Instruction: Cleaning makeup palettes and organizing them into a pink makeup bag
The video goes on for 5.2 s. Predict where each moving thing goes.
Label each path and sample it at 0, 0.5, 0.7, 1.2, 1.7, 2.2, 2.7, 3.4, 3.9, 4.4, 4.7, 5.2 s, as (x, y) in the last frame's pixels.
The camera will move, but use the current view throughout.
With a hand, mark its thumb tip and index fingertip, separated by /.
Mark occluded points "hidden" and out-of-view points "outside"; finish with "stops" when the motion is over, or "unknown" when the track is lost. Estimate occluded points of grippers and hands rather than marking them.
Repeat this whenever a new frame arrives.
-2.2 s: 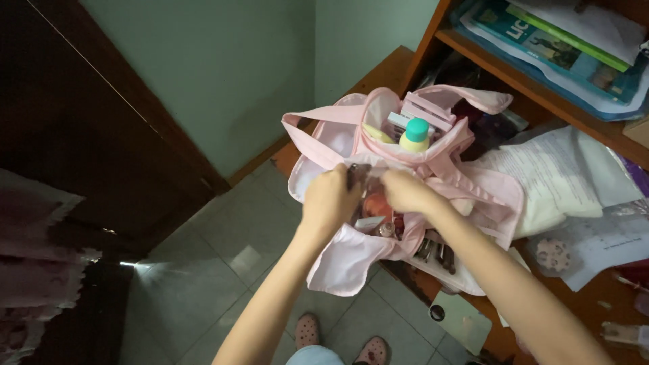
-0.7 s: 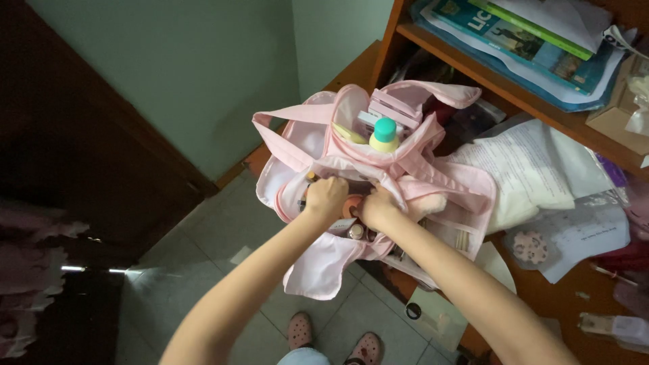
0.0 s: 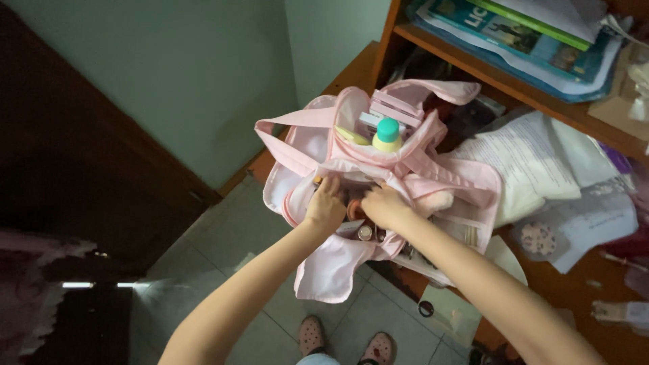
small dusty rose compact: hidden hidden (583, 329) (578, 327) (591, 297) (394, 216) (341, 182) (356, 186) (355, 187) (367, 192) (375, 196) (392, 204)
left hand: (339, 208)/(337, 195) (393, 207)/(382, 205) (446, 236)/(423, 236) (481, 260)/(468, 264) (473, 274)/(463, 270) (373, 218)/(375, 204) (343, 187)/(335, 188) (343, 188)/(343, 190) (345, 194)/(342, 189) (341, 182)/(336, 183) (412, 214)/(402, 209) (517, 258)/(501, 274)
right hand: (372, 209)/(374, 209) (563, 253)/(567, 250) (616, 321)/(617, 321) (561, 333)/(593, 332) (574, 316)/(609, 294) (403, 225)/(392, 192) (363, 175)/(353, 160) (372, 200)/(372, 203) (373, 199)/(369, 200) (403, 204)/(399, 196) (481, 248)/(479, 246) (574, 288)/(569, 304)

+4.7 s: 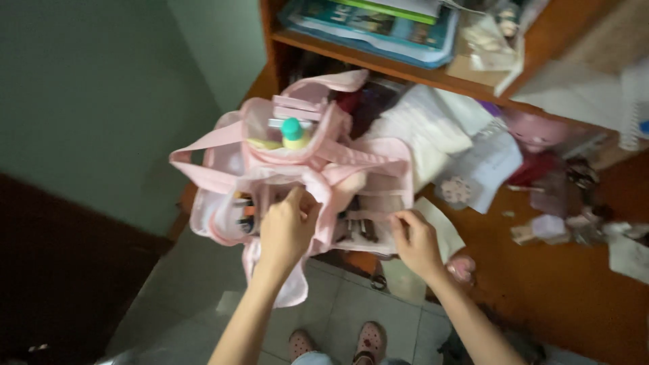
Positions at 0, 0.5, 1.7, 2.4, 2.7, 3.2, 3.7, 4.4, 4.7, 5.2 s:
clear case with pink patterned puff: (455, 190) (455, 190) (393, 182) (272, 200) (272, 197) (288, 211) (300, 204) (295, 205) stops
left hand: (318, 206)/(309, 204) (416, 220)/(410, 237) (271, 214)/(268, 216) (253, 196)/(253, 204) (265, 192)/(247, 170) (275, 194)/(264, 190) (291, 204)/(278, 192) (274, 200)/(275, 200) (365, 217)/(353, 218) (392, 232)/(374, 235)
right hand: (393, 220)/(392, 218) (481, 231)/(482, 246) (420, 179)/(399, 179) (284, 193)/(278, 183) (315, 205)/(315, 204) (318, 212)/(318, 211) (319, 210)/(320, 206) (322, 184)/(308, 180) (411, 211)/(415, 210) (387, 204)/(387, 211)

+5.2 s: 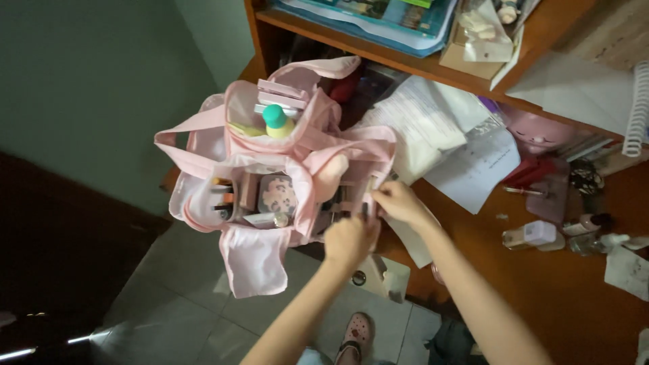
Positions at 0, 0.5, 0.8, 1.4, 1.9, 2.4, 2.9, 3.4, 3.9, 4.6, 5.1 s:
pink makeup bag: (276, 167) (266, 164) (268, 165) (274, 167) (268, 160) (268, 160) (266, 158) (258, 159) (267, 165) stops
pale pink square case: hidden (360, 231) (359, 230) (416, 221) (362, 215) (256, 177) (239, 182) (257, 187) (274, 194) stops
left hand: (374, 224)/(356, 227) (338, 202)/(328, 209) (337, 202)/(325, 209) (374, 225)/(360, 222) (343, 208)/(346, 216) (231, 188)/(240, 181) (232, 181)/(219, 178) (259, 186)/(245, 190) (257, 192)/(256, 194) (408, 221)/(397, 222) (436, 232)/(433, 237)
right hand: (373, 195)/(373, 202) (358, 253)/(374, 212) (358, 251)/(366, 210) (412, 247)/(430, 207) (355, 248)/(365, 186) (256, 197)/(265, 188) (274, 158)/(278, 153) (275, 159)/(274, 154) (307, 184)/(304, 177) (486, 261)/(487, 258) (531, 285)/(524, 284)

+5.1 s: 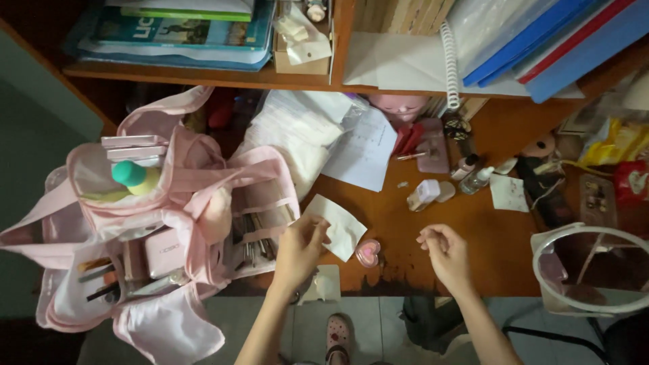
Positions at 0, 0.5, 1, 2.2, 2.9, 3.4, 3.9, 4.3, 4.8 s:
round gray-green powder jar: hidden hidden (321, 213) (228, 196) (148, 255) (160, 248) stops
stained white tissue: (337, 226) (337, 226) (367, 185) (373, 185) stops
metal mixing palette with thumb ring: (317, 284) (317, 284) (317, 284) (317, 284) (317, 284) (317, 284) (319, 280) (318, 281) (334, 271)
left hand: (325, 224)/(327, 229) (297, 250)/(300, 254) (296, 257)/(299, 259) (153, 306)/(166, 304) (107, 352)/(122, 346) (151, 347)/(164, 344) (299, 297)/(302, 305) (299, 293)/(301, 299) (294, 289)/(300, 297)
right hand: (427, 232)/(423, 233) (357, 222)/(355, 202) (371, 193)/(374, 189) (220, 221)/(228, 170) (130, 289)/(124, 230) (152, 269)/(153, 246) (337, 263)/(337, 258) (373, 267)/(372, 261) (381, 246)/(367, 246)

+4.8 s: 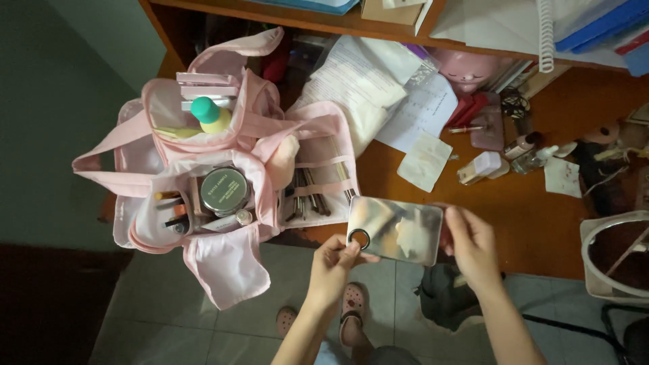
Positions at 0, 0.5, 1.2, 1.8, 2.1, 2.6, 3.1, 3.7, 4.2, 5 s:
stained white tissue: (425, 160) (425, 160) (425, 160) (425, 158) (413, 156) (407, 156) (404, 156) (430, 163) (422, 174) (494, 218)
metal mixing palette with thumb ring: (394, 231) (404, 224) (385, 215) (369, 174) (366, 162) (360, 164) (357, 181) (389, 219) (386, 244) (351, 259)
left hand: (356, 242)/(360, 250) (359, 235)/(363, 244) (307, 204)/(371, 178) (292, 181)/(348, 156) (294, 171)/(343, 149) (284, 182)/(341, 151) (280, 191)/(336, 163) (297, 194)/(369, 178) (287, 207)/(366, 189) (252, 248)/(343, 194)
right hand: (451, 212)/(432, 211) (460, 204)/(445, 201) (429, 205)/(412, 204) (447, 175)/(445, 173) (431, 158)/(434, 164) (420, 151)/(442, 147) (425, 153)/(431, 154) (470, 146)/(464, 127) (500, 171)/(426, 167) (470, 218)/(488, 199)

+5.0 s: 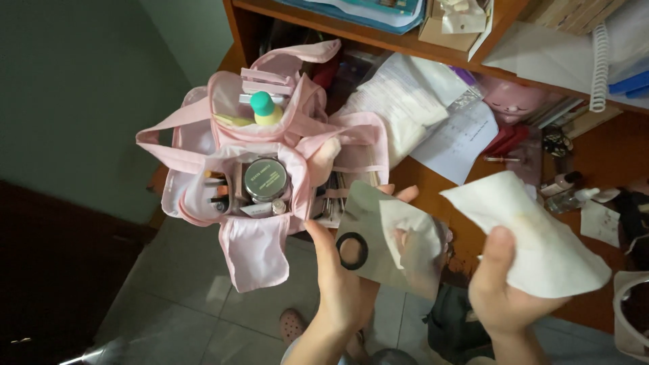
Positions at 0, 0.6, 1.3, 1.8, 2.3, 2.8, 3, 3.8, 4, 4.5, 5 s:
stained white tissue: (525, 233) (487, 245) (457, 222) (454, 215) (454, 207) (442, 196) (442, 198) (449, 199) (464, 201) (461, 186) (441, 193)
metal mixing palette with thumb ring: (391, 240) (380, 236) (385, 227) (390, 225) (396, 223) (390, 214) (389, 215) (397, 214) (401, 217) (387, 237) (388, 254)
left hand: (303, 219)/(386, 189) (293, 204)/(392, 185) (305, 192)/(383, 176) (313, 192)/(383, 179) (319, 189)/(385, 177) (322, 184)/(377, 181) (324, 187)/(376, 181) (333, 190)/(376, 182) (328, 194)/(384, 174) (293, 192)/(388, 182) (301, 201)/(391, 203)
right hand: (502, 228)/(522, 214) (447, 264)/(447, 243) (444, 238)/(427, 218) (452, 228)/(429, 210) (460, 217)/(438, 204) (450, 199)/(423, 186) (452, 198)/(426, 186) (463, 199)/(442, 192) (485, 191)/(456, 182) (503, 181)/(475, 160) (473, 194)/(429, 181)

